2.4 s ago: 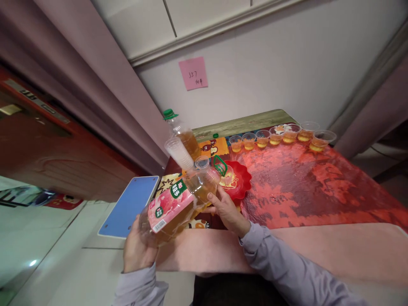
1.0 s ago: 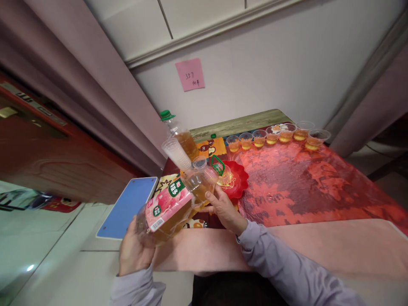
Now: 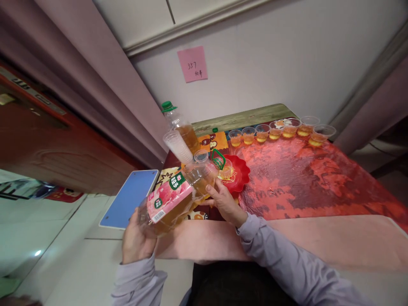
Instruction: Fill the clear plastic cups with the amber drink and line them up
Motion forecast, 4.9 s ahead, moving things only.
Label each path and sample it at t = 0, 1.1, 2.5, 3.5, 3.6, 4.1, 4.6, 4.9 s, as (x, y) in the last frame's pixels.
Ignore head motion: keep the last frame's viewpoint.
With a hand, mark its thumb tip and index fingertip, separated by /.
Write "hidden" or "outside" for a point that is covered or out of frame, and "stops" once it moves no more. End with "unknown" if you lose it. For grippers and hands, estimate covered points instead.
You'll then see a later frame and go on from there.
large drink bottle with pink label: (176, 197) (177, 196) (181, 187) (178, 188) (178, 189) (171, 190) (169, 191) (168, 191)
clear plastic cup: (226, 170) (226, 170) (226, 170) (225, 169) (225, 169) (220, 169) (287, 137) (303, 133)
left hand: (141, 203)/(152, 196) (145, 203)/(152, 194) (159, 197)/(170, 190) unknown
right hand: (205, 186)/(203, 173) (206, 184)/(204, 173) (179, 198)/(196, 160) (220, 174)/(226, 157) (220, 174)/(226, 158) (215, 174)/(220, 159) (275, 140)/(286, 131) (290, 133)/(304, 127)

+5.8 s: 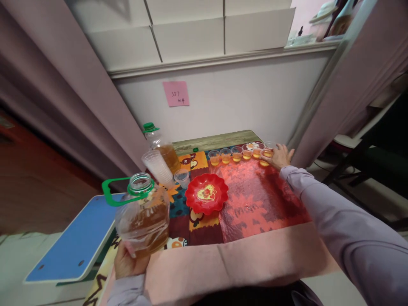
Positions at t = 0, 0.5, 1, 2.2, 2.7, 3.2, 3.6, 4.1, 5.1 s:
large drink bottle with pink label: (152, 216) (155, 215) (161, 214) (155, 214) (154, 215) (154, 215) (156, 217) (160, 217) (156, 217)
clear plastic cup: (182, 178) (182, 178) (185, 185) (210, 189) stops
right hand: (261, 154)/(269, 152) (214, 165)/(214, 163) (187, 180)/(187, 183) (214, 194)/(213, 194) (213, 170)/(213, 169) (227, 185)/(226, 182) (189, 189)/(188, 174) (184, 185)/(183, 175) (153, 205)/(160, 185)

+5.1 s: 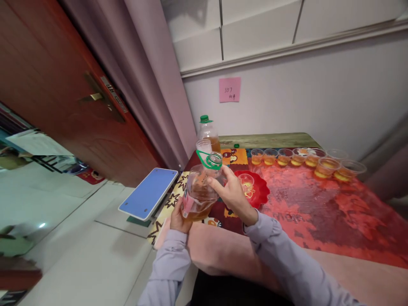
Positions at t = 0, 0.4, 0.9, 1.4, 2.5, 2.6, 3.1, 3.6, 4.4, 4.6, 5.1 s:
large drink bottle with pink label: (201, 190) (207, 187) (201, 183) (195, 197) (200, 195) (200, 195) stops
right hand: (206, 177)/(210, 164) (221, 173)/(220, 168) (216, 172)/(216, 164) (225, 182)/(219, 176) (232, 182)/(226, 179) (233, 181)/(226, 179) (233, 181)/(227, 180) (234, 181)/(227, 180) stops

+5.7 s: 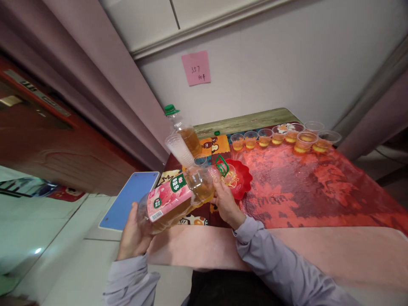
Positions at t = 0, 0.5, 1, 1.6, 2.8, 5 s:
large drink bottle with pink label: (178, 197) (177, 197) (177, 198) (177, 198) (177, 197) (182, 183)
left hand: (141, 203)/(154, 194) (142, 203)/(154, 195) (142, 203)/(153, 195) (141, 206)/(155, 197) (141, 205)/(156, 197) (163, 198)/(170, 189)
right hand: (213, 177)/(207, 175) (212, 178)/(206, 175) (212, 178)/(207, 176) (212, 178)/(206, 175) (212, 177)/(207, 175) (223, 180)/(229, 162)

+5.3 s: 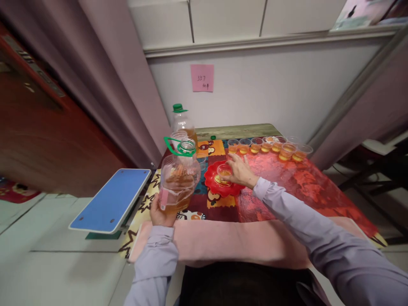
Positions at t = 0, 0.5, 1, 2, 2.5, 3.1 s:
large drink bottle with pink label: (179, 178) (175, 180) (171, 183) (172, 183) (180, 180) (183, 181)
clear plastic cup: (224, 173) (249, 156) (275, 149) (272, 150) stops
clear plastic cup: (202, 165) (202, 165) (202, 165) (202, 165) (202, 165) (211, 158)
right hand: (219, 179)/(224, 166) (241, 159)/(249, 152) (267, 148)/(276, 145) (267, 148)/(276, 143) (213, 159)/(212, 155) (215, 159)/(212, 161)

